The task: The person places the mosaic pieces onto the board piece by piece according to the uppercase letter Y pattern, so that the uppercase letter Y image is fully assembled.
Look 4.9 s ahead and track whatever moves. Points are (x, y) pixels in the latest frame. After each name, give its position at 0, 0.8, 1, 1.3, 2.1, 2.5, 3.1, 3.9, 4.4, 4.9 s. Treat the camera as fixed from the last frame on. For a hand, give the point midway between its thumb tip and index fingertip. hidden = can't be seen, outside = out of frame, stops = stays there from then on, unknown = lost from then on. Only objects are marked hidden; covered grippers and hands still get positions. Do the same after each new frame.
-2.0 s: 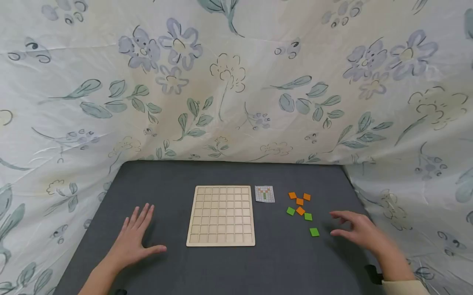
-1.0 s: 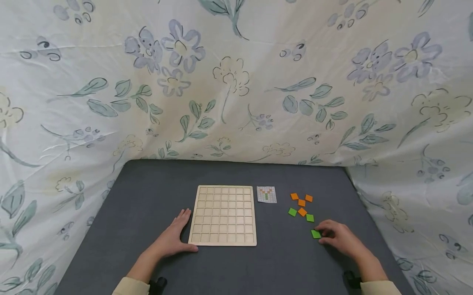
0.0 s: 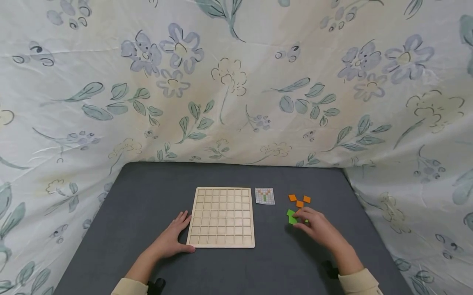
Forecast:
green square tile: (293, 220) (262, 216) (258, 217) (251, 220) (229, 225) (220, 236) stops
right hand: (294, 224) (264, 220) (260, 220) (252, 223) (229, 229) (220, 239) (219, 239) (261, 221) (292, 220) (312, 219)

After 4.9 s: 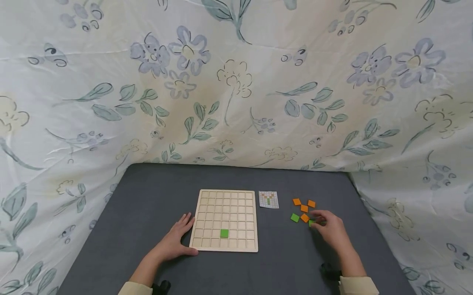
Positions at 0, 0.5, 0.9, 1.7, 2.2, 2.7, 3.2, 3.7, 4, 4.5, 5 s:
green square tile: (312, 223) (313, 223) (303, 218) (252, 220) (229, 225) stops
green square tile: (295, 218) (295, 218) (295, 218) (295, 218) (295, 218) (295, 218) (295, 218) (293, 217) (294, 217) (291, 217) (270, 210)
right hand: (314, 221) (316, 225) (305, 221) (254, 223) (229, 226) (224, 225) (253, 216) (296, 221) (299, 220) (294, 220) (272, 212)

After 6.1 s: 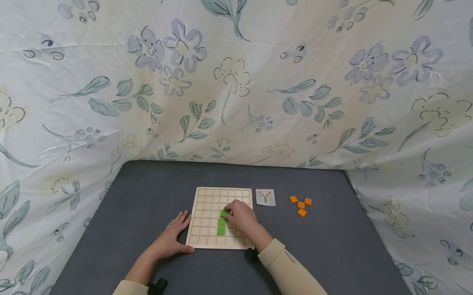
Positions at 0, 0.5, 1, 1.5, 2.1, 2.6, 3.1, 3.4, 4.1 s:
orange square tile: (302, 212) (302, 212) (302, 212) (301, 212) (301, 212) (244, 202) (209, 199) stops
right hand: (225, 214) (222, 213) (242, 208) (287, 208) (303, 215) (245, 205) (210, 199) (207, 200) (230, 200)

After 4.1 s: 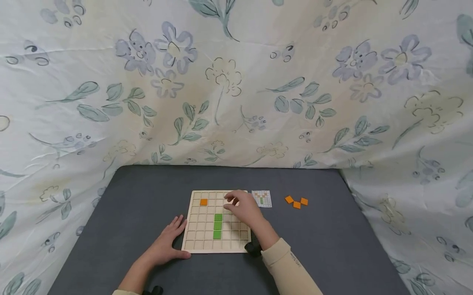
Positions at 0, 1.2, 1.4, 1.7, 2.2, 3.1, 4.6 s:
orange square tile: (305, 202) (303, 196) (303, 195) (273, 190) (217, 203) (214, 206) (214, 206)
orange square tile: (297, 205) (297, 205) (297, 205) (297, 205) (297, 205) (297, 205) (262, 195)
right hand: (225, 203) (305, 197) (304, 195) (273, 192) (215, 205) (237, 193) (263, 199)

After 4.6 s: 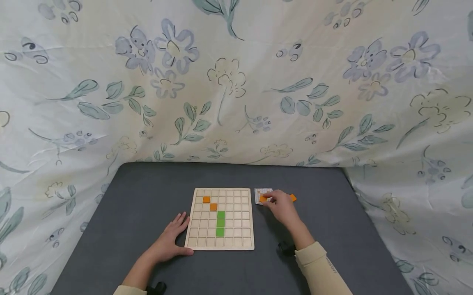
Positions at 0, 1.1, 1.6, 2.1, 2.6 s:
orange square tile: (263, 198) (230, 208) stops
orange square tile: (293, 197) (293, 197) (292, 196) (263, 204) (238, 201)
right hand: (264, 201) (237, 202) (292, 196) (264, 206) (238, 204)

